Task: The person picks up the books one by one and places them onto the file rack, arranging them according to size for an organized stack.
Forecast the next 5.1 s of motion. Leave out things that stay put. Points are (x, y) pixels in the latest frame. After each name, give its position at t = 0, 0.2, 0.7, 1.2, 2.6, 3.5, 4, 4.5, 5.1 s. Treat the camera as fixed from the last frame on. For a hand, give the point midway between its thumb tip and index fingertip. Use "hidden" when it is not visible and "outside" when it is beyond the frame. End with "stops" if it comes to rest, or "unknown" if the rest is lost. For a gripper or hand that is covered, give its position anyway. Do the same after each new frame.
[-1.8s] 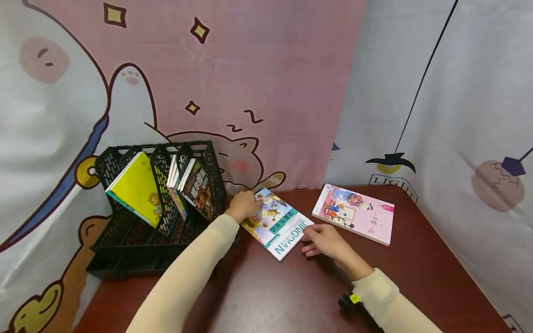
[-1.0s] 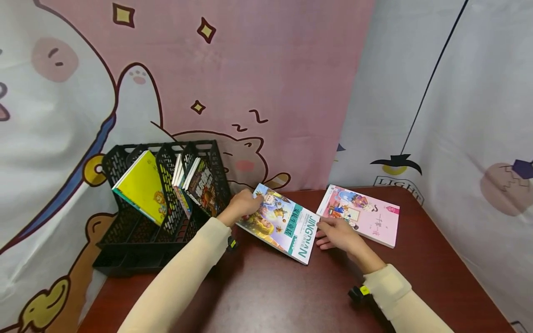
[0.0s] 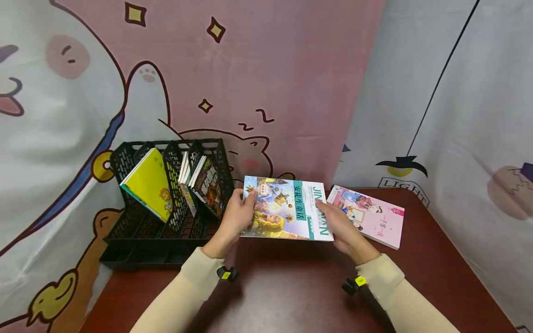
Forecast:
white and teal JINGDIAN storybook: (286, 209) (287, 211) (294, 217) (291, 230) (285, 201) (276, 216) (264, 221) (226, 222) (162, 226)
left hand: (256, 193) (256, 194) (259, 192) (275, 209) (267, 207) (259, 185) (252, 188) (216, 191) (139, 199)
right hand: (317, 204) (319, 203) (321, 201) (315, 203) (304, 200) (298, 209) (285, 217) (265, 244) (226, 247)

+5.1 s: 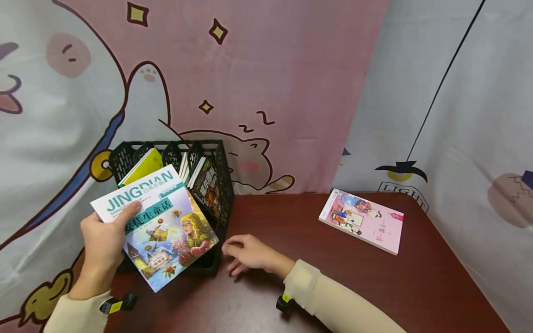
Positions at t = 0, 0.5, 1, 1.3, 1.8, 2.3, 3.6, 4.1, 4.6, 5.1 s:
white and teal JINGDIAN storybook: (160, 227) (111, 221) (92, 212) (78, 206) (82, 196) (87, 187) (129, 173) (130, 185) (127, 188) (127, 188)
left hand: (138, 200) (83, 197) unknown
right hand: (224, 250) (215, 240) (216, 239) (215, 240) (216, 240) (216, 239) (216, 240) (215, 239) (223, 245) (269, 239)

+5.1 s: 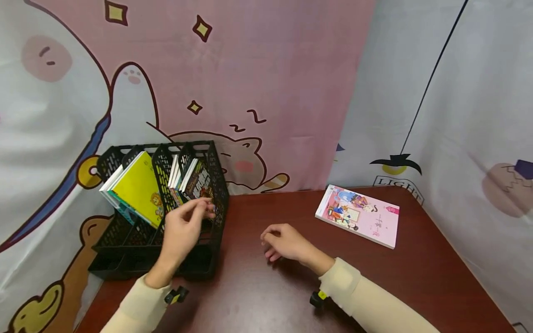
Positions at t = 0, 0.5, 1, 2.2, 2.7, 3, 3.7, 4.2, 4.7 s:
pink storybook: (358, 215) (358, 215) (359, 216) (354, 221) (335, 221) (313, 221) (284, 226) (297, 228) (298, 245)
left hand: (211, 200) (303, 215) (325, 203) (320, 206) (305, 206) (283, 208) (255, 221) (266, 215) (290, 230)
right hand: (265, 239) (332, 218) (396, 218) (399, 221) (379, 221) (354, 219) (319, 215) (327, 207) (321, 212)

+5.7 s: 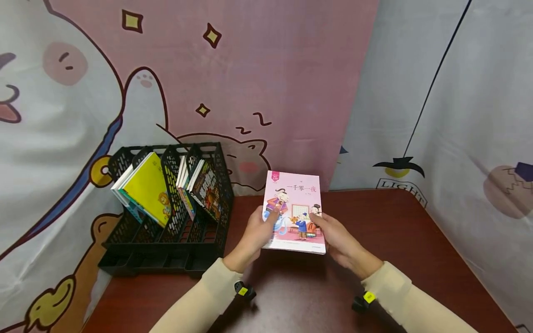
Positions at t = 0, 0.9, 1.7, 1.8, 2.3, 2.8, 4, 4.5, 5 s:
pink storybook: (293, 211) (290, 222) (278, 225) (272, 225) (230, 218) (184, 217) (62, 218) (80, 198) (106, 180)
left hand: (281, 211) (271, 196) (266, 193) (262, 192) (220, 187) (165, 188) (28, 199) (58, 181) (93, 169)
right hand: (312, 214) (310, 220) (297, 227) (293, 230) (264, 240) (231, 237) (215, 236) stops

